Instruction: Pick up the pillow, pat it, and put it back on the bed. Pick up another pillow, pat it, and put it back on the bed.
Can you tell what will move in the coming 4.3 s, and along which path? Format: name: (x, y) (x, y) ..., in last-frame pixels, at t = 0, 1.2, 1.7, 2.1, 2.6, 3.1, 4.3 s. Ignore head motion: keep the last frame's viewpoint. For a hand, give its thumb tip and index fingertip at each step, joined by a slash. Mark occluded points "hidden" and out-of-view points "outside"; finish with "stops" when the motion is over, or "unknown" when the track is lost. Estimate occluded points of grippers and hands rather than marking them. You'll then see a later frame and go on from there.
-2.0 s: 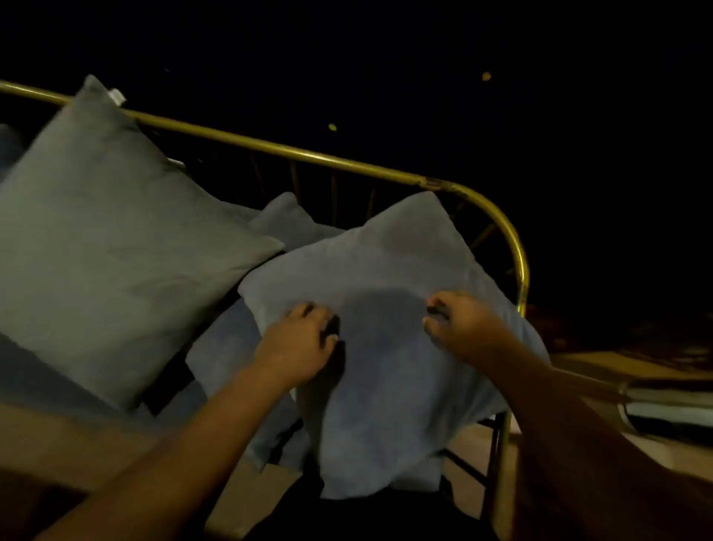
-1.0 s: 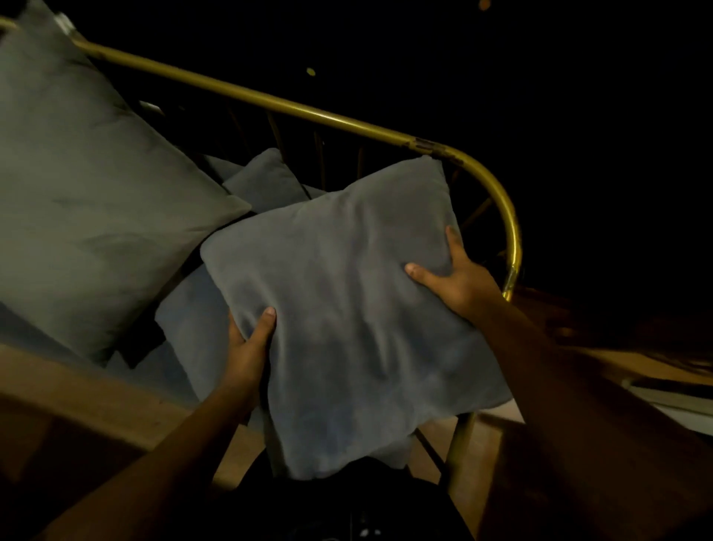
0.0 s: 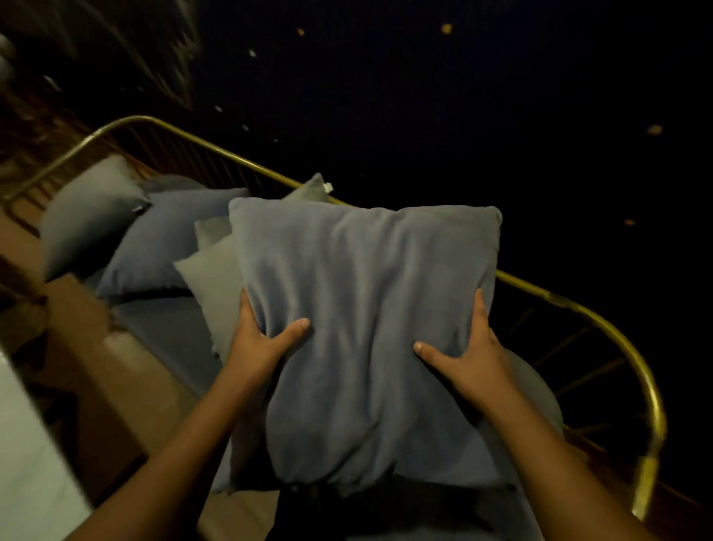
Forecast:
blue-gray square pillow: (373, 340) (236, 205) (229, 210) stops
blue-gray square pillow: (341, 388) (341, 388) (341, 388) (341, 388) (341, 388) (388, 381) (454, 461)
left hand: (308, 319)/(267, 271) (205, 215)/(186, 203) (222, 245)/(226, 246) (324, 321)/(334, 323) (344, 380)/(310, 379) (323, 368)/(299, 383) (412, 413)/(393, 389)
right hand: (413, 344)/(480, 281) (218, 205)/(232, 176) (265, 255)/(278, 229) (362, 343)/(385, 336) (418, 370)/(429, 355) (420, 348)/(442, 330) (517, 487)/(578, 512)

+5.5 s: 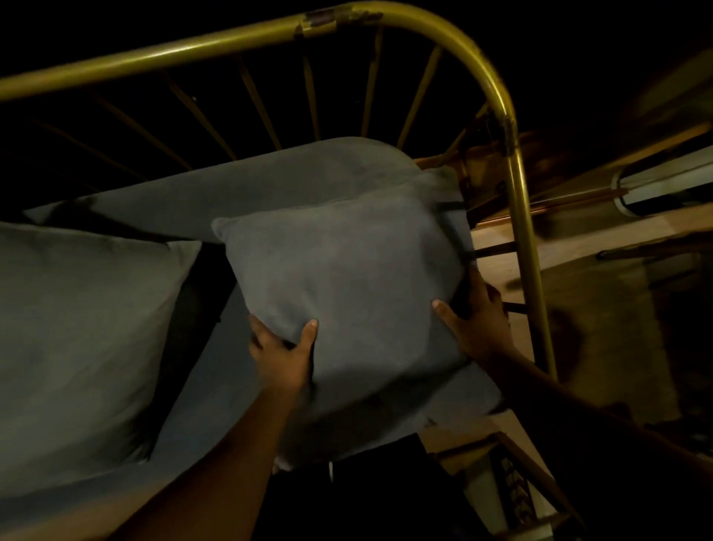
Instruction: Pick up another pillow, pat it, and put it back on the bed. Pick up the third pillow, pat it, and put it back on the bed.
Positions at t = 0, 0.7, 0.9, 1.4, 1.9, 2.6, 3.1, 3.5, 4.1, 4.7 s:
gray-green pillow with tag and zipper: (72, 351) (72, 351) (72, 351) (74, 304) (102, 320) (198, 30) (325, 107) (307, 103) (314, 111) (316, 145)
left hand: (312, 318)/(256, 305) (54, 387)/(51, 357) outside outside outside outside (218, 156)/(159, 112) (162, 90)/outside (112, 104)/(39, 6) outside
right hand: (430, 300)/(468, 260) (142, 322)/(162, 284) outside outside outside (193, 54)/outside (358, 141)/(446, 57) (318, 58)/outside (193, 67)/outside outside

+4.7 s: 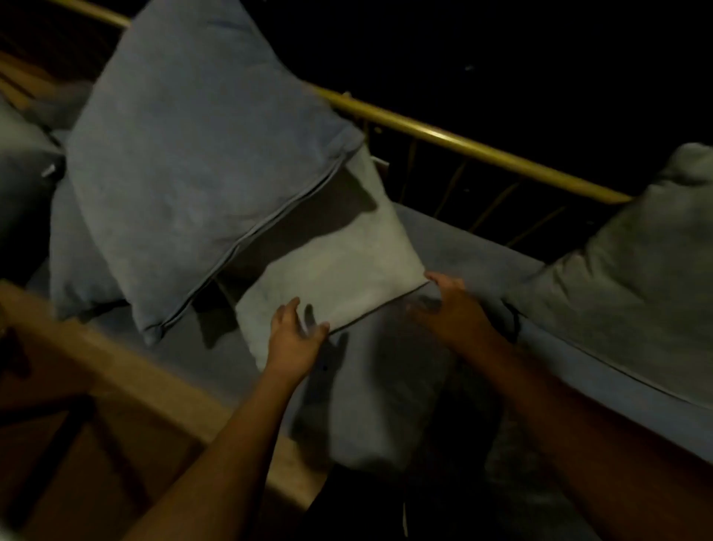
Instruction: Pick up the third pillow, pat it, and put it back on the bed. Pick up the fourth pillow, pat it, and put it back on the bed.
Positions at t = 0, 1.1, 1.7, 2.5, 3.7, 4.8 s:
light gray square pillow: (323, 257) (329, 272) (336, 322) (360, 352) outside outside
left hand: (325, 323)/(296, 299) (286, 318)/(243, 321) (285, 381)/(251, 388) (283, 368)/(255, 370) outside/(623, 476) (511, 421)/(488, 376)
right hand: (402, 307)/(423, 276) (363, 283)/(399, 243) (393, 344)/(437, 303) (396, 333)/(436, 297) outside (590, 430)/(586, 394)

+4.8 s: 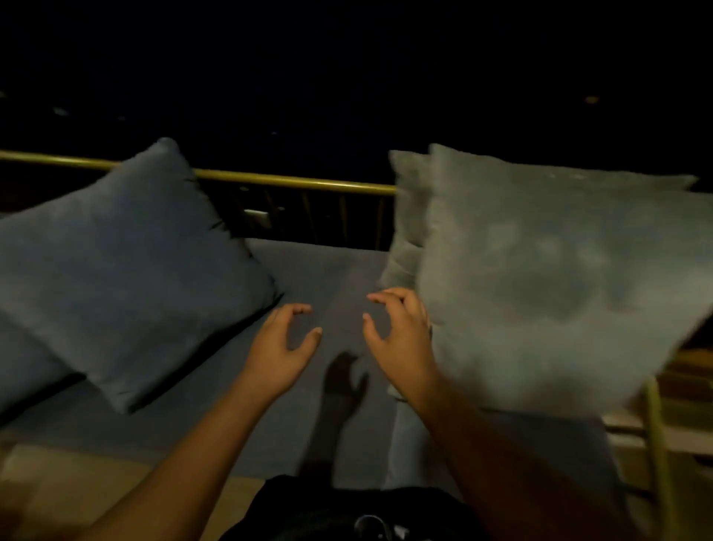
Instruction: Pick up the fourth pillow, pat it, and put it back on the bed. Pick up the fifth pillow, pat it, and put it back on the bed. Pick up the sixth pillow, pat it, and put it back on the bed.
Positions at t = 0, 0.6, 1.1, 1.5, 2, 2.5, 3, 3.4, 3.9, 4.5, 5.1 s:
blue-gray square pillow: (134, 273) (135, 267) (153, 270) (145, 266) (196, 344) (186, 349) (181, 348) (181, 346) (191, 330) stops
light gray square pillow: (551, 284) (551, 284) (551, 284) (551, 284) (551, 284) (551, 284) (551, 284) (551, 284) (551, 284) (514, 285) (495, 272)
left hand: (322, 329)/(311, 311) (94, 295)/(36, 301) (68, 292)/(35, 310) (56, 295)/(42, 297) (136, 377)/(140, 390) (134, 386)/(126, 404) (136, 348)/(97, 347) (139, 328)/(116, 322) (217, 279)/(221, 270) (487, 308)/(456, 270) (460, 274)/(434, 253)
right hand: (366, 316)/(367, 299) (160, 253)/(186, 237) (176, 236)/(201, 202) (158, 229)/(202, 204) (181, 300)/(202, 249) (167, 306)/(184, 258) (153, 320)/(152, 281) (156, 315)/(160, 280) (260, 278)/(282, 267) (610, 333)/(634, 314) (636, 300)/outside

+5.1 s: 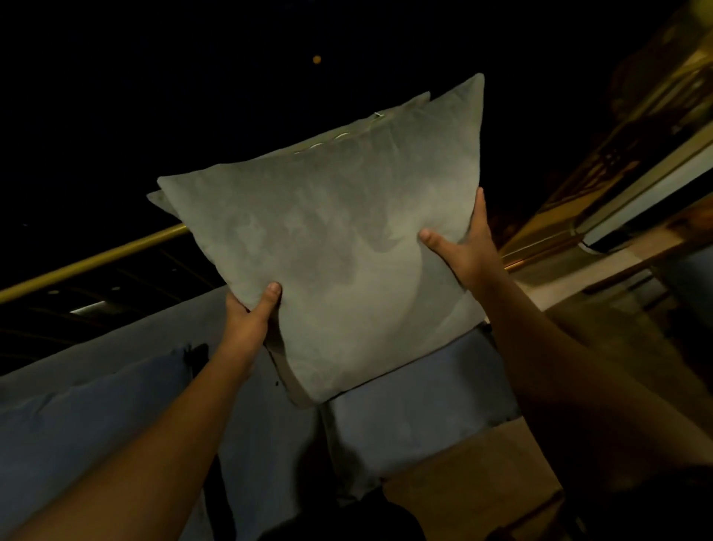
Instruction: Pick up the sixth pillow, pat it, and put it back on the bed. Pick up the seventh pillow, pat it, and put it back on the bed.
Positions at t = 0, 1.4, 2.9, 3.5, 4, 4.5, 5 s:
light gray square pillow: (345, 245) outside (87, 322) stops
left hand: (274, 282)/(249, 272) outside outside outside outside outside outside
right hand: (415, 232)/(474, 188) outside outside outside outside outside outside

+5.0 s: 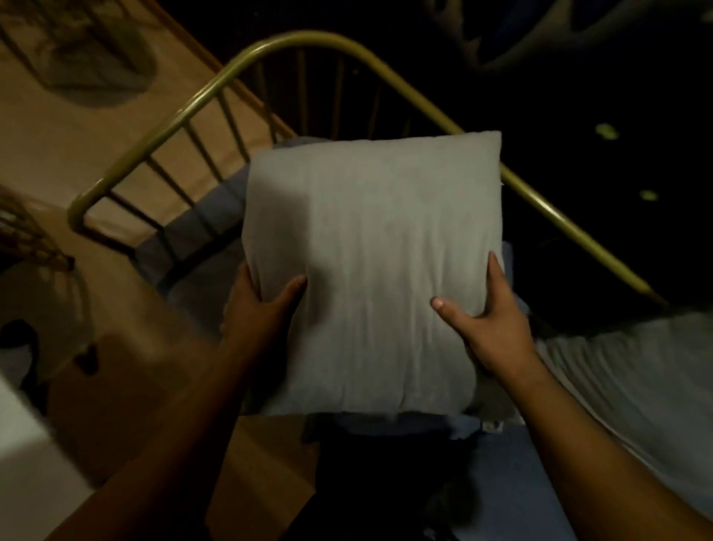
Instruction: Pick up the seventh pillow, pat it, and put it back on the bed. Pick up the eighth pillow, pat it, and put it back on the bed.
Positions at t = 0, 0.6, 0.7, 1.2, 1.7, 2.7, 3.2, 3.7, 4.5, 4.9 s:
gray square pillow with tag: (373, 279) (663, 357) (683, 388) (605, 403) (628, 445) stops
blue-gray square pillow: (390, 426) (390, 426) (390, 426) (390, 426) (390, 426) (420, 311) (387, 280) (243, 243) (224, 210) (244, 210)
left hand: (303, 275)/(258, 253) outside/(667, 366) outside outside (540, 396)/(528, 363) (367, 294)/(337, 282) (334, 273)/(297, 266) (186, 258)/(152, 273) (223, 243)/(202, 237) (363, 254)/(359, 245)
right hand: (432, 303)/(481, 244) outside outside outside (617, 440)/(625, 401) (466, 304)/(495, 293) (431, 286)/(464, 268) (275, 214)/(310, 172) (269, 222)/(280, 201) (405, 276)/(414, 260)

